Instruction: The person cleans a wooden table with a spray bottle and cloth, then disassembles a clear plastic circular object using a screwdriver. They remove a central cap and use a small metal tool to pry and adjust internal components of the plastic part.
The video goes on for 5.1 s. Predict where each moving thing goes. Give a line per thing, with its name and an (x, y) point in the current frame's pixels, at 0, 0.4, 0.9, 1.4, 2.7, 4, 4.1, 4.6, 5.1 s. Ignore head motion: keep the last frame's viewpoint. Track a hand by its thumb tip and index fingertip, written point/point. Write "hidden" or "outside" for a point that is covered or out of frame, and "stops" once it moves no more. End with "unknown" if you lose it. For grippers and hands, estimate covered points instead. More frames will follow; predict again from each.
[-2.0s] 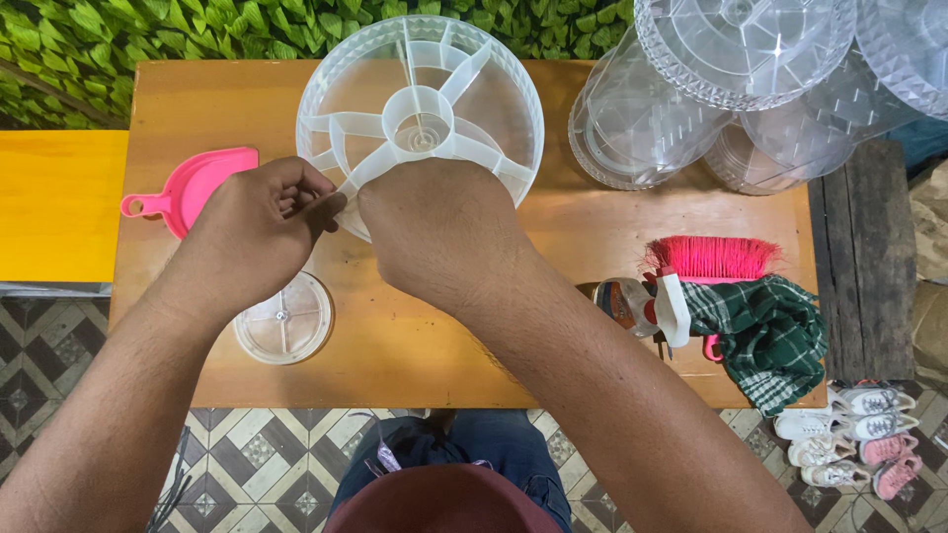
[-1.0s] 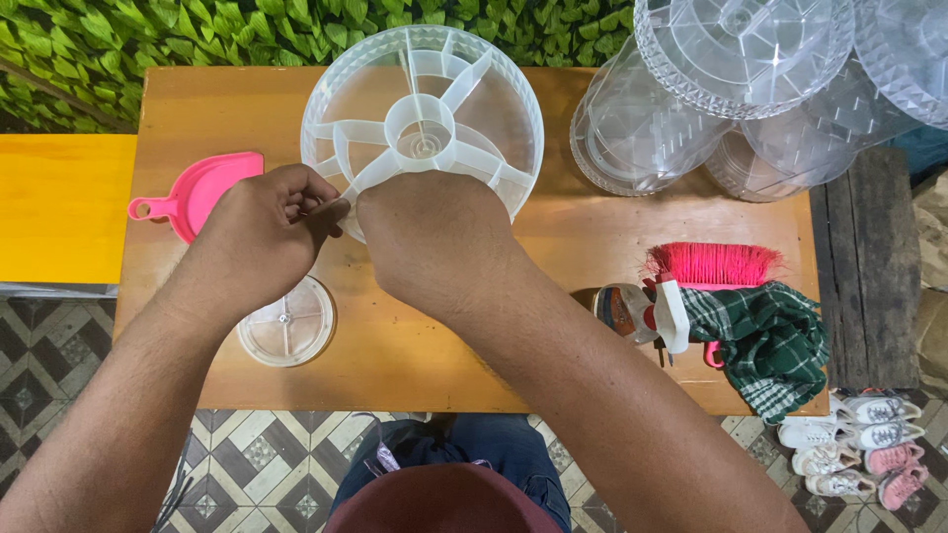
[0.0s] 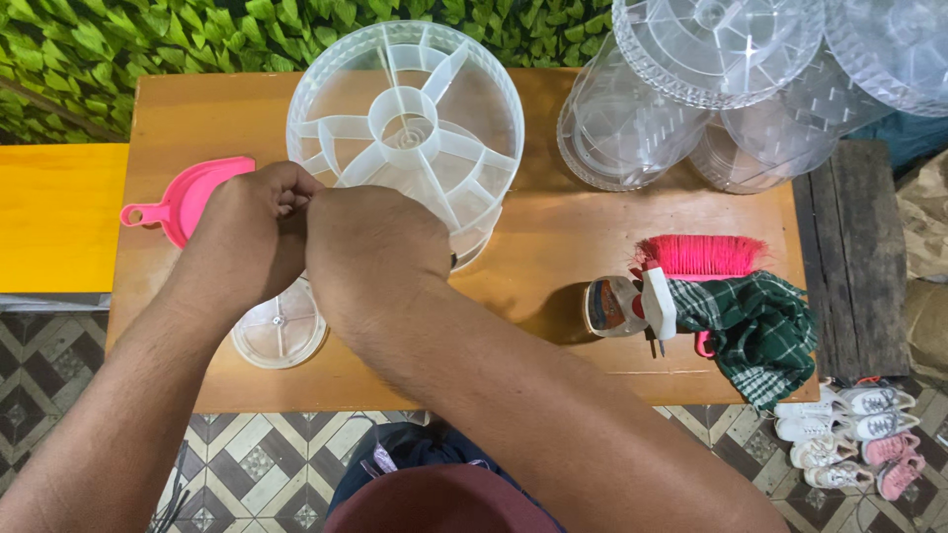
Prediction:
black-handled screwdriver: (450, 261) (449, 268) hidden hidden hidden (436, 95) (434, 100) (446, 84) (449, 57)
left hand: (326, 222)/(323, 207) (331, 217)/(319, 206) (336, 212)/(326, 220) (328, 208)/(323, 203) (317, 199)/(326, 180) (340, 183)/(309, 179) (341, 182)/(310, 177) (371, 154)/(266, 36) (312, 138)/(274, 133)
right hand: (343, 252)/(346, 246) (347, 255)/(350, 239) (383, 238)/(391, 233) (397, 232)/(400, 231) (355, 199)/(359, 197) (461, 117)/(476, 86) (462, 119)/(477, 86) (475, 114)/(486, 103) (489, 130)/(486, 97)

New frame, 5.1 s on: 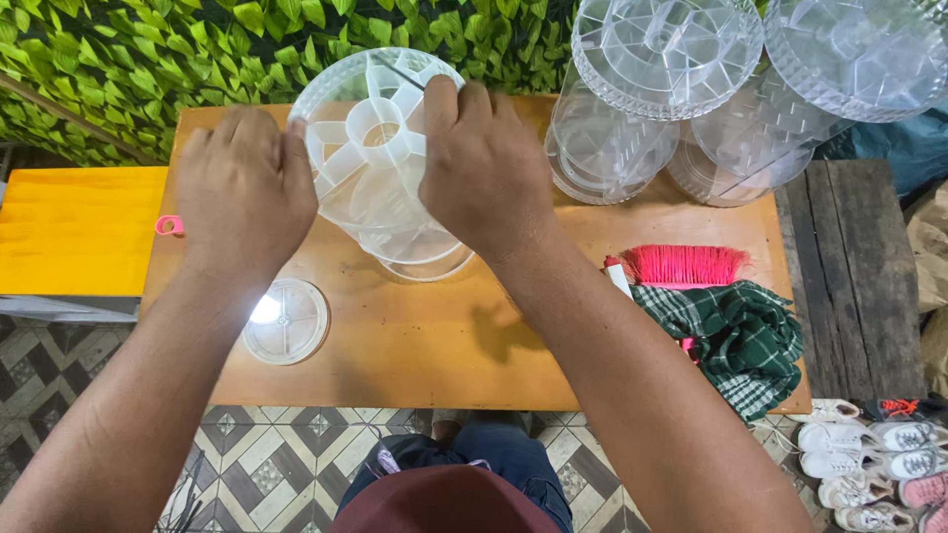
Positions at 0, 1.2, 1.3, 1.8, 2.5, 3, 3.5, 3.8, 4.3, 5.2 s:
clear plastic cylinder with white spoked top: (385, 148) (372, 152) (367, 151) (372, 151) (375, 148) (375, 153) (374, 140) (380, 142) (394, 139) (410, 139)
black-handled screwdriver: (416, 83) (407, 106) (407, 102) (409, 112) (405, 111) (390, 149) (337, 193) (329, 201) (387, 208) (491, 220)
left hand: (305, 153)/(275, 149) (345, 167)/(301, 173) (334, 159)/(300, 179) (343, 160)/(307, 176) (353, 163)/(324, 173) (313, 167)/(306, 153) (301, 190)/(266, 144) (300, 189)/(316, 216) (326, 207)/(347, 226) (361, 221)/(390, 242)
right hand: (453, 143)/(451, 116) (434, 141)/(439, 110) (440, 153)/(444, 134) (435, 147)/(442, 118) (434, 163)/(438, 140) (423, 191)/(425, 170) (376, 221)/(379, 214) (367, 221)/(371, 220) (392, 227)/(400, 225) (396, 253)/(404, 252)

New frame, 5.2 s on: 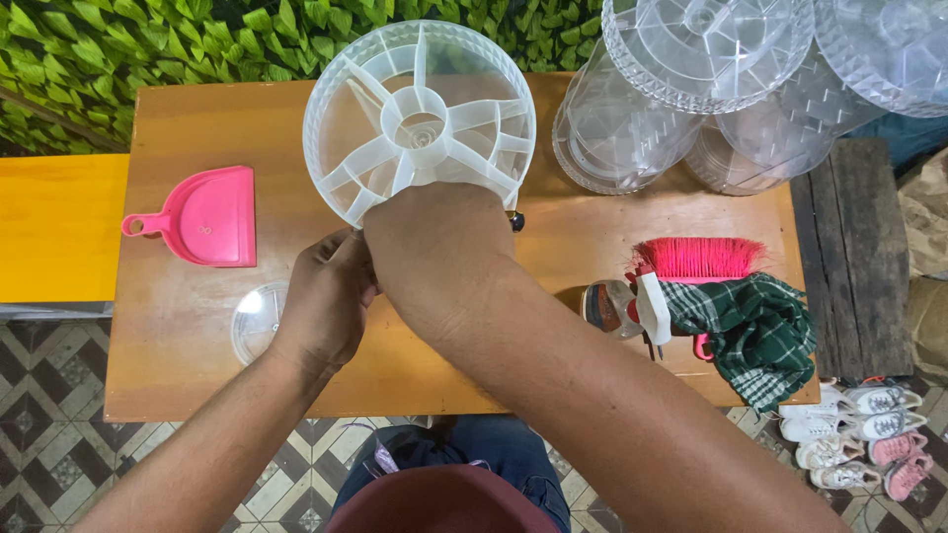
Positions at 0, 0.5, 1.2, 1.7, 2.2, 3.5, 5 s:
clear plastic cylinder with white spoked top: (419, 129) (422, 130) (442, 132) (446, 132) (447, 135) (437, 140) (430, 143)
black-handled screwdriver: (514, 221) (537, 222) (580, 212) (546, 214) (536, 233) (452, 259) (448, 216)
left hand: (366, 221)/(397, 243) (371, 231)/(401, 237) (422, 244)/(441, 261) (426, 266)/(441, 256) (408, 246)/(437, 254) (406, 245)/(446, 255) (388, 225)/(374, 151)
right hand: (411, 260)/(418, 258) (429, 249)/(436, 247) (456, 268)/(477, 258) (447, 292)/(450, 269) (458, 302)/(453, 278) (490, 275)/(507, 265) (490, 256)/(483, 219)

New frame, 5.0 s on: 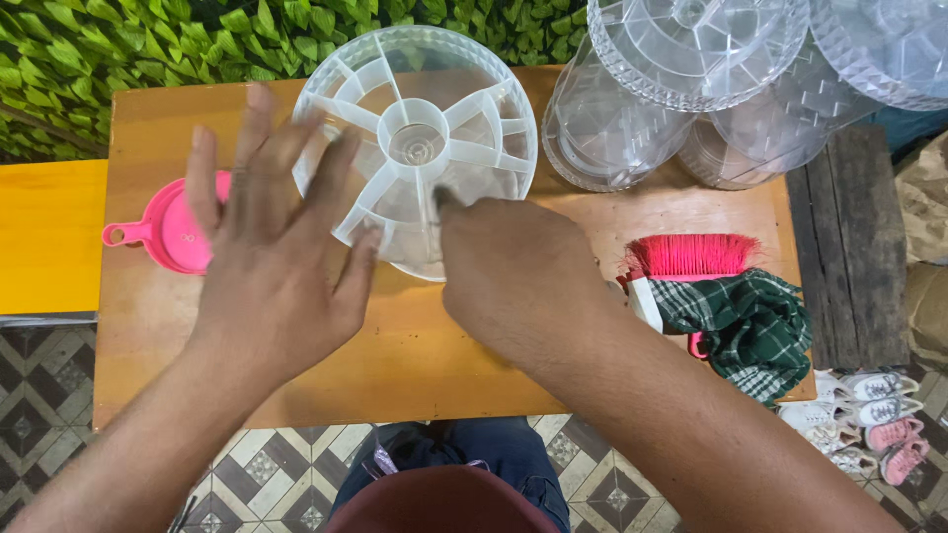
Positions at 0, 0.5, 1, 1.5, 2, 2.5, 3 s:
black-handled screwdriver: (437, 219) (502, 142) (481, 157) (470, 170) (470, 174) (470, 179) (467, 186)
left hand: (373, 231)/(355, 155) (393, 268)/(407, 248) (403, 262)/(410, 245) (400, 274)/(410, 249) (394, 269)/(408, 252) (381, 261)/(423, 237) (418, 280)/(417, 264)
right hand: (481, 260)/(474, 222) (545, 200)/(544, 176) (520, 202)/(507, 168) (508, 210)/(496, 170) (515, 212)/(502, 184) (516, 216)/(497, 183) (513, 222)/(498, 194)

